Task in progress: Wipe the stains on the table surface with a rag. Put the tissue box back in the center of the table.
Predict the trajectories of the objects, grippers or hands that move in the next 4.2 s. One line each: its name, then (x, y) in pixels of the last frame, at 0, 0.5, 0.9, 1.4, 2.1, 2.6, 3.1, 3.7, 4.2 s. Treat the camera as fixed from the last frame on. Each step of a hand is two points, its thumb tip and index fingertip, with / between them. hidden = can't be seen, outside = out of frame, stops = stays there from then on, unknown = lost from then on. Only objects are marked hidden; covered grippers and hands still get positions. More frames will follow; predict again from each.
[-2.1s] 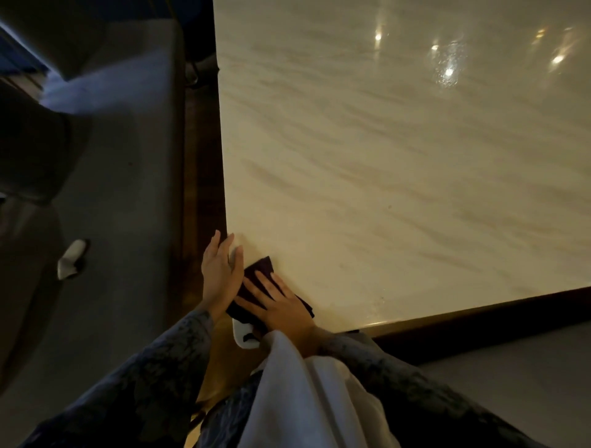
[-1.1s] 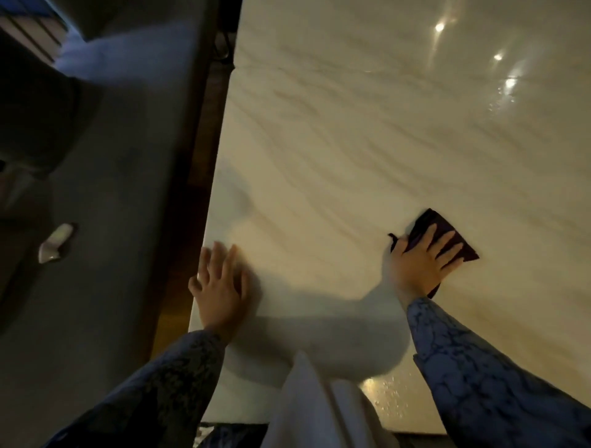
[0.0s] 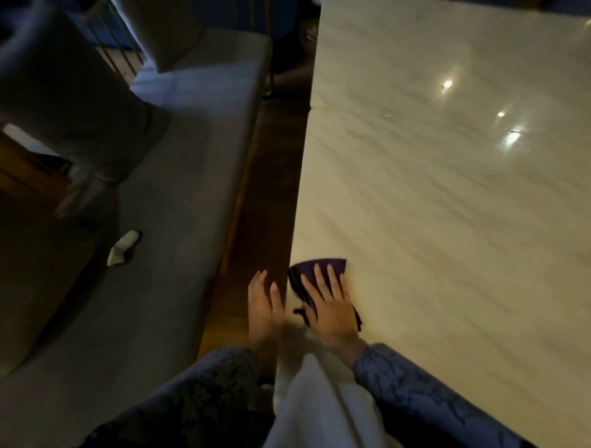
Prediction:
dark purple rag: (320, 285) (171, 330) (51, 350) outside outside outside outside stops
left hand: (273, 285)/(267, 271) (118, 330)/(153, 333) outside/(0, 360) outside outside outside outside outside outside
right hand: (305, 306)/(304, 278) (164, 307)/(164, 310) (13, 333)/(11, 346) outside outside outside outside outside unknown

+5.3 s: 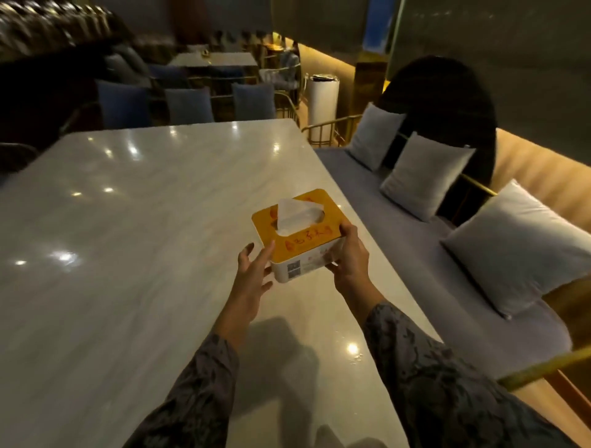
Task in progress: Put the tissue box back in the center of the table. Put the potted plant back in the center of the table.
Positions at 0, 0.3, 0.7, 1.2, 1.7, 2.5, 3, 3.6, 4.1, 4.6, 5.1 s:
yellow and white tissue box: (300, 233) (212, 234) (108, 229) (61, 245) (36, 228) (128, 195) (149, 199) (143, 188) (127, 190) (127, 190) hidden
left hand: (271, 242)/(256, 242) (153, 221)/(169, 234) (24, 241)/(69, 242) outside/(36, 258) (4, 218)/(20, 235) (108, 197)/(118, 207) (136, 206)/(139, 210) (142, 207)/(137, 203) (100, 186)/(100, 181) (177, 193)/(178, 171) (430, 265)/(425, 241)
right hand: (342, 224)/(331, 232) (258, 199)/(244, 214) (131, 158)/(133, 185) (55, 233)/(71, 255) (39, 220)/(51, 232) (135, 191)/(141, 201) (161, 204)/(168, 196) (153, 193)/(169, 190) (128, 185)/(137, 167) (199, 201)/(211, 183) (469, 271)/(476, 259)

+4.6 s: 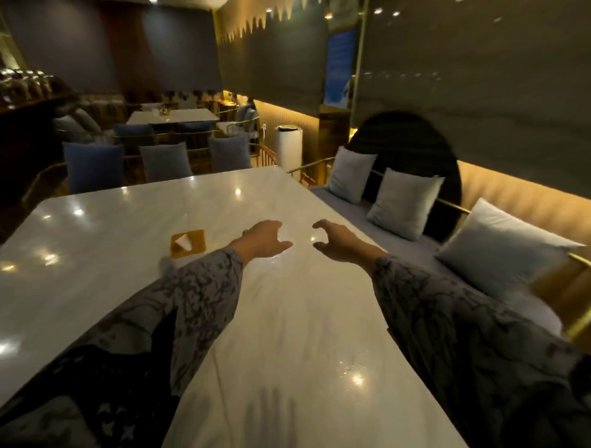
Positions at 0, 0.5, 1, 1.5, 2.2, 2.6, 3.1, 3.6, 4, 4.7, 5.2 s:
left hand: (293, 240)/(278, 221) (513, 264)/(495, 248) outside outside outside outside outside outside unknown
right hand: (313, 244)/(314, 227) (542, 264)/(537, 255) outside outside outside outside outside unknown

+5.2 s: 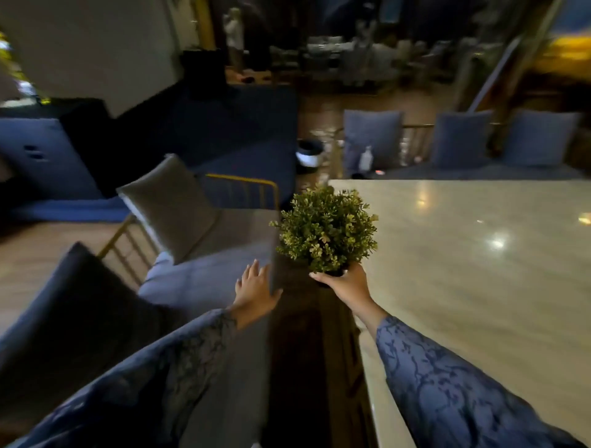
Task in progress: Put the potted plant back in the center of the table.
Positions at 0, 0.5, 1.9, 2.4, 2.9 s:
small green potted plant: (326, 231) (520, 282) outside outside outside
left hand: (280, 290)/(266, 263) (424, 315)/(415, 285) (492, 295)/(514, 279) (527, 297)/(514, 293) (510, 302)/(515, 294)
right hand: (310, 276)/(331, 256) (475, 315)/(506, 311) (560, 292)/(578, 299) outside outside

